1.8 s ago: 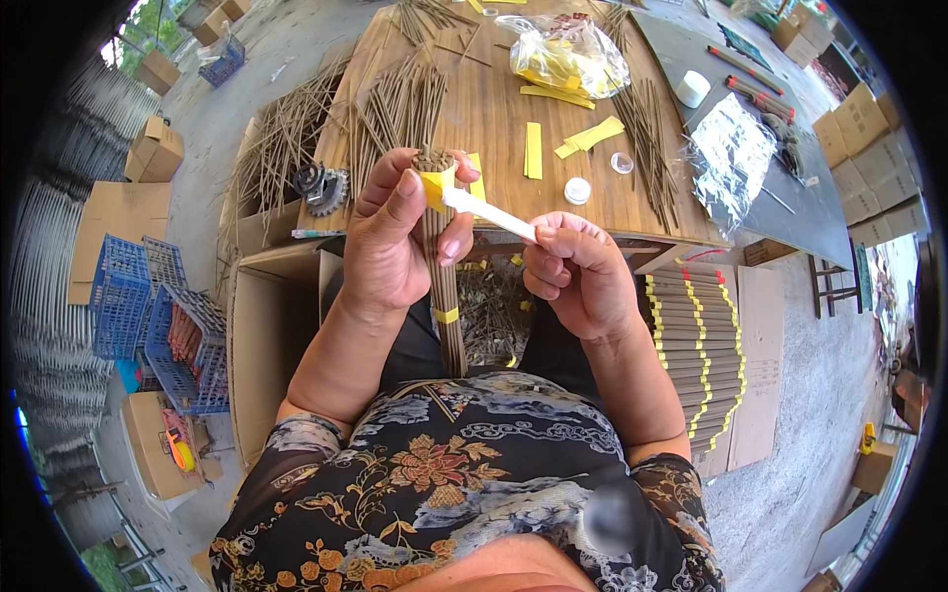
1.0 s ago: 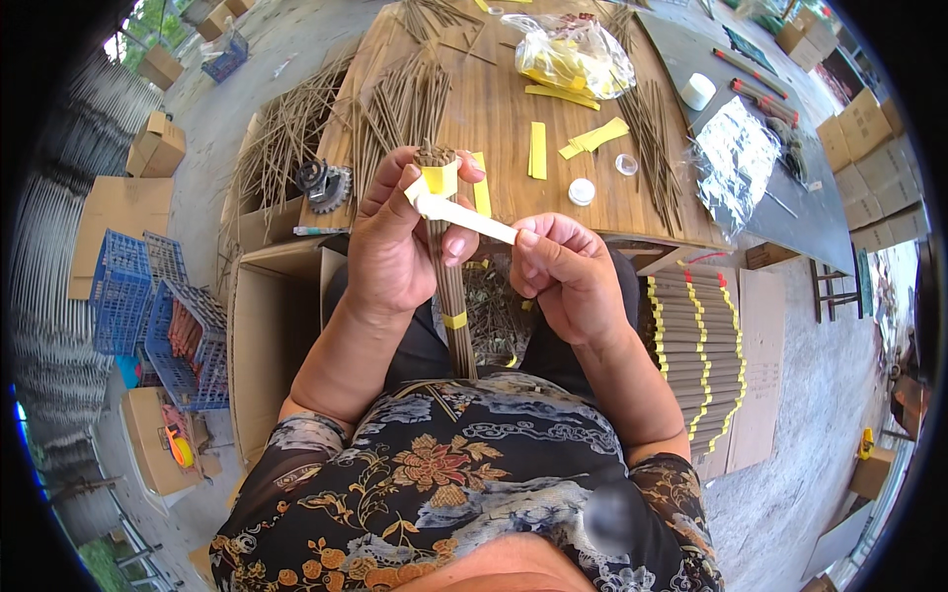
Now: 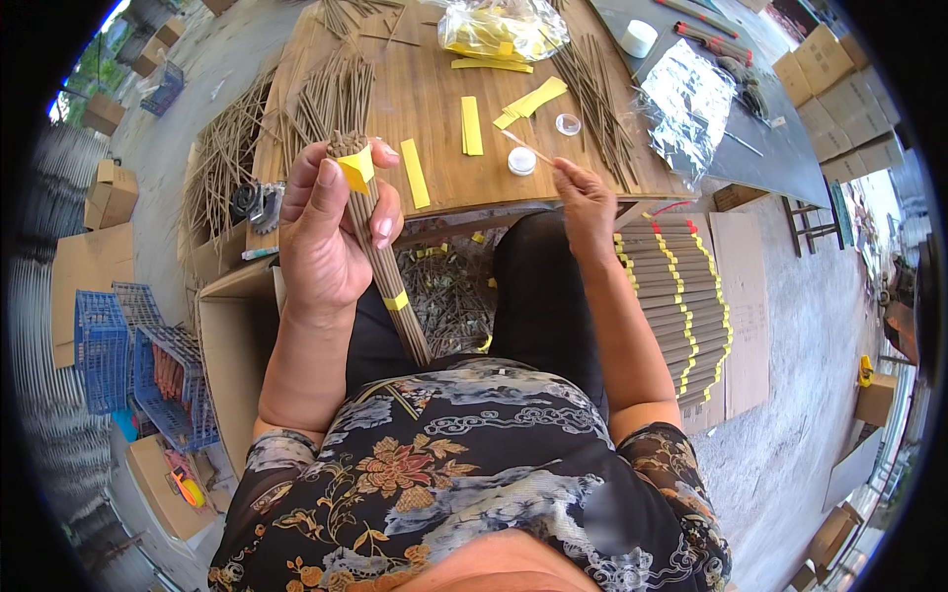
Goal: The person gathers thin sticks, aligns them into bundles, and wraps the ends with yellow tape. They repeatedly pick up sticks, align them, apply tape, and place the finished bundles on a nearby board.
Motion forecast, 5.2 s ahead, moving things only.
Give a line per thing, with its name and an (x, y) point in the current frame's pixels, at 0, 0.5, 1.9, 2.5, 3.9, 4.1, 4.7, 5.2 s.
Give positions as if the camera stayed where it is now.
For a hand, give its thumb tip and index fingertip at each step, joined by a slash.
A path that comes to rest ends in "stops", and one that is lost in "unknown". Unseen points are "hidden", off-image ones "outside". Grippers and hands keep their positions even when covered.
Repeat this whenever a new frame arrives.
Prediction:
bundle of thin brown sticks with yellow bands: (382, 263) (402, 253) (398, 310) (384, 294) (378, 215) (347, 267) (335, 244) (388, 168)
white and pink glue applicator: (533, 151) (520, 155) hidden hidden (514, 164) stops
left hand: (320, 174)/(337, 138) (364, 167)/(391, 138) (353, 220)/(393, 171) (342, 201)/(398, 167) (443, 239)/(429, 162) (463, 249)/(447, 175) (449, 201)/(415, 147) (153, 101)/(185, 80)
right hand: (557, 172)/(556, 160) (542, 172)/(543, 157) (413, 240)/(398, 183) (415, 223)/(384, 151) (497, 196)/(489, 146) (513, 244)/(500, 211) (512, 250)/(539, 249) (449, 289)/(483, 149)

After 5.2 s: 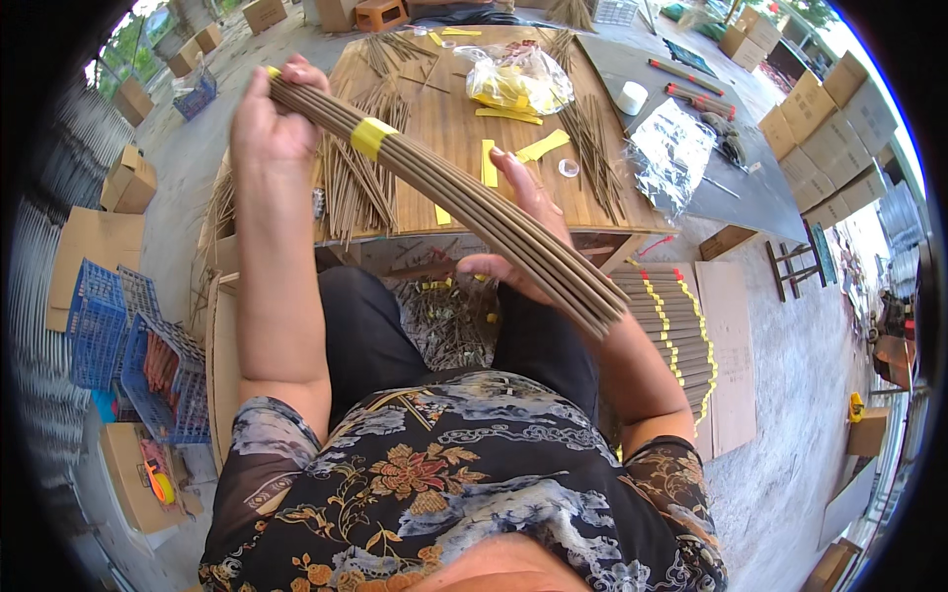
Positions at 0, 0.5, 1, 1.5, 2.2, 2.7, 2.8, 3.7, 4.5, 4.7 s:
bundle of thin brown sticks with yellow bands: (430, 175) (642, 143) (432, 223) (428, 234) (408, 227) (404, 213) (414, 215) (411, 209) (408, 193) (411, 186)
left hand: (254, 70)/(289, 63) (427, 195)/(448, 211) (372, 86)/(405, 72) (367, 93)/(400, 93) (340, 90)/(365, 98) (326, 91)/(373, 82) (280, 92)/(355, 63) (409, 137)/(407, 140) (432, 141)/(423, 152) (452, 149)/(441, 173)
right hand: (473, 262)/(511, 155) (606, 119)/(578, 109) (420, 250)/(412, 219) (407, 266)/(430, 271) (387, 265)/(407, 269) (383, 239)/(394, 242) (388, 234)/(394, 235) (411, 236)/(419, 208) (403, 233)/(414, 206) (403, 235)/(406, 202)

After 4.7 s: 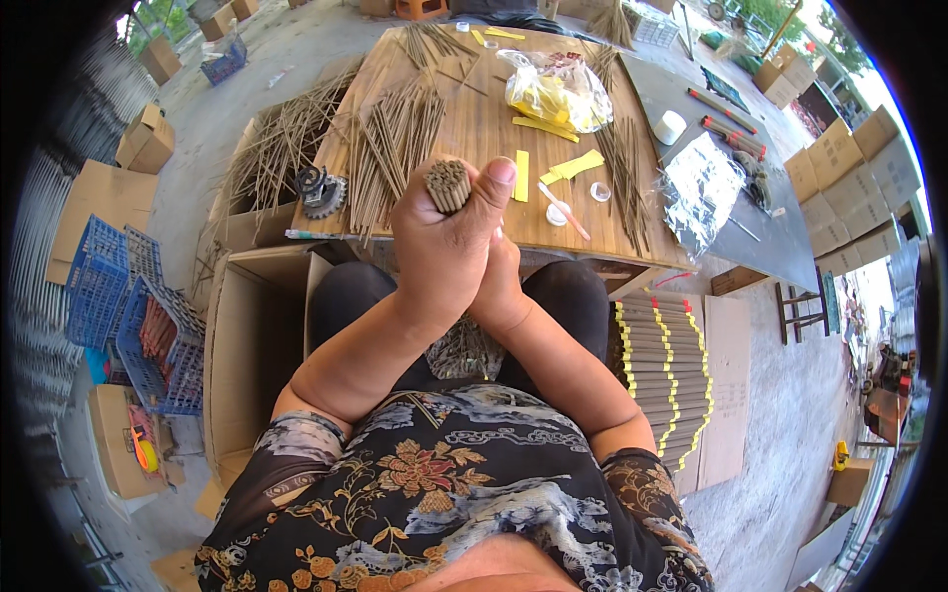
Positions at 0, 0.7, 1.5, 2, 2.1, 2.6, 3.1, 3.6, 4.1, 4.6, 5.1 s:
bundle of thin brown sticks with yellow bands: (452, 200) (515, 264) (413, 351) (378, 348) (367, 337) (361, 323) (358, 316) (370, 310) (373, 340) (388, 347) (389, 343)
yellow paper strip: (465, 197) (465, 197) (465, 197) (465, 197) (465, 197) (486, 209) (494, 155) (448, 219) (475, 224) (441, 286) (442, 287)
yellow paper strip: hidden hidden hidden hidden hidden hidden (495, 184) (471, 166) stops
left hand: (507, 171)/(489, 193) (531, 293)/(538, 245) (464, 278)/(479, 306) (420, 280)/(433, 311) (403, 268)/(416, 300) (394, 258)/(408, 286) (399, 248)/(411, 277) (408, 227)/(436, 232) (417, 252)/(442, 262) (426, 286)/(446, 283) (422, 288)/(446, 275)
right hand: (434, 247)/(442, 213) (478, 286)/(517, 223) (480, 271)/(474, 267) (446, 274)/(434, 269) (461, 240)/(448, 226) (487, 244)/(482, 234) (488, 147)/(508, 152) (433, 184)/(445, 184) (494, 197)/(489, 194) (434, 294)/(440, 298) (438, 288)/(449, 304)

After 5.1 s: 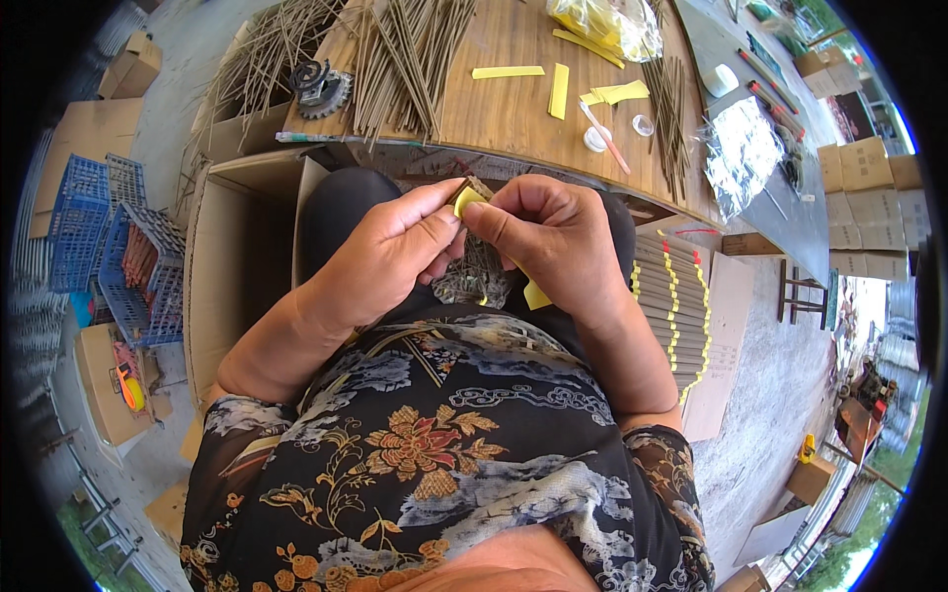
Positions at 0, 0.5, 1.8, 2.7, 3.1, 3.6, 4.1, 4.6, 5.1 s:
bundle of thin brown sticks with yellow bands: (403, 274) (406, 271) (453, 291) (458, 304) (459, 310) (453, 299) (452, 274) (497, 236) (498, 295)
yellow paper strip: (476, 207) (492, 233) (484, 214) (505, 250) (524, 289) (523, 294) (508, 252) (521, 225) (539, 270)
left hand: (453, 208)/(479, 193) (448, 191)/(477, 211) (510, 259)/(520, 201) (520, 266)/(507, 201) (503, 265)/(516, 223) (509, 226)/(546, 242) (497, 221)/(512, 200) (508, 215)/(514, 199) (526, 242)/(554, 249)
right hand: (474, 210)/(482, 230) (472, 215)/(492, 236) (516, 279)/(505, 261) (530, 284)/(517, 263) (536, 287)/(519, 270) (542, 289)/(525, 270) (542, 320)/(548, 277) (513, 249)/(530, 237) (539, 296)/(570, 257)

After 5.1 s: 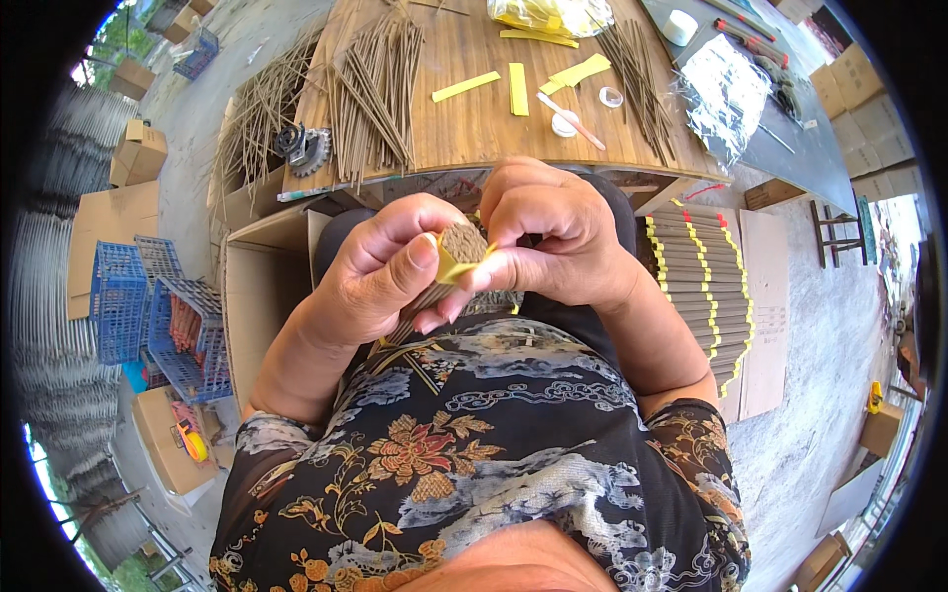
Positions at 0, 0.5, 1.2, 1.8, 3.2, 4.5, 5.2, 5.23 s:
bundle of thin brown sticks with yellow bands: (427, 296) (496, 277) (451, 169) (431, 170) (383, 204) (444, 164) (440, 231) (439, 236)
white and pink glue applicator: (572, 120) (572, 120) (569, 119) (549, 84) (392, 149) (564, 119) stops
yellow paper strip: (456, 265) (482, 286) (446, 102) (415, 85) (352, 100) (448, 96) (448, 168) (445, 177)
left hand: (420, 243)/(471, 242) (480, 305)/(512, 267) (417, 97)/(467, 91) (377, 81)/(433, 76) (315, 114)/(393, 84) (424, 91)/(458, 88) (408, 160)/(492, 148) (405, 164)/(493, 149)
right hand: (475, 289)/(503, 245) (495, 327)/(490, 237) (580, 126)/(602, 132) (577, 128)/(563, 122) (454, 198)/(431, 153) (582, 132)/(589, 144) (453, 183)/(433, 126) (455, 185)/(432, 127)

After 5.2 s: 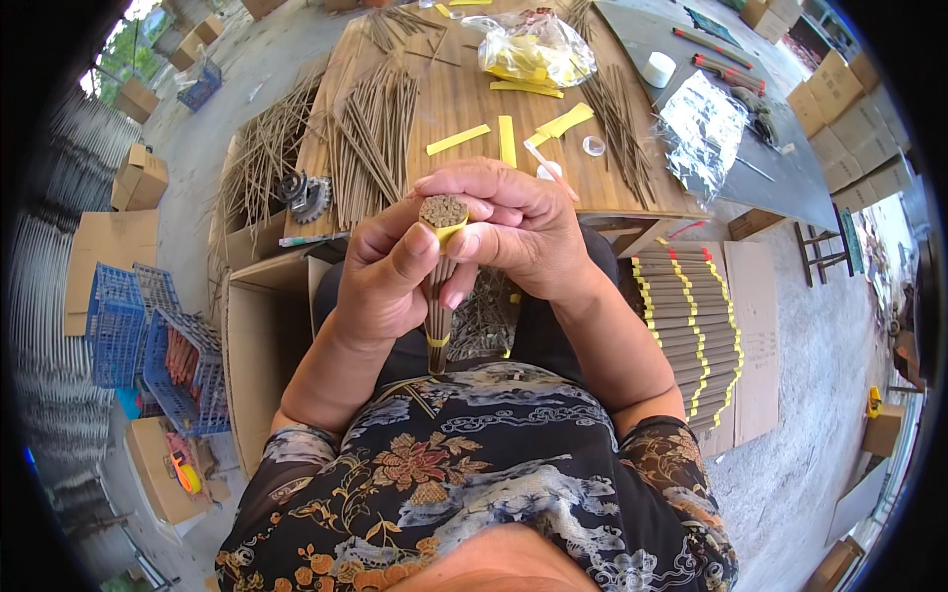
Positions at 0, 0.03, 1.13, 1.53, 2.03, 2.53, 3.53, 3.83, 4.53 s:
bundle of thin brown sticks with yellow bands: (440, 289) (439, 293) (422, 247) (463, 242) (704, 292) (678, 403) (679, 414) hidden hidden
yellow paper strip: (446, 232) (443, 240) (369, 119) (337, 94) (697, 358) (728, 394) hidden hidden hidden
left hand: (413, 227)/(483, 213) (410, 230)/(484, 215) (325, 121)/(406, 99) (383, 77)/(403, 85) (529, 102)/(526, 83) (499, 159)/(490, 145) (237, 246)/(236, 237) (258, 381)/(259, 376) (366, 385)/(361, 385)
right hand: (450, 245)/(432, 193) (451, 247)/(431, 194) (446, 272)/(417, 222) (445, 274)/(448, 244) (711, 273)/(699, 261) (689, 393)/(689, 403) (683, 395)/(686, 395) (685, 318)/(688, 308) (582, 224)/(581, 215)

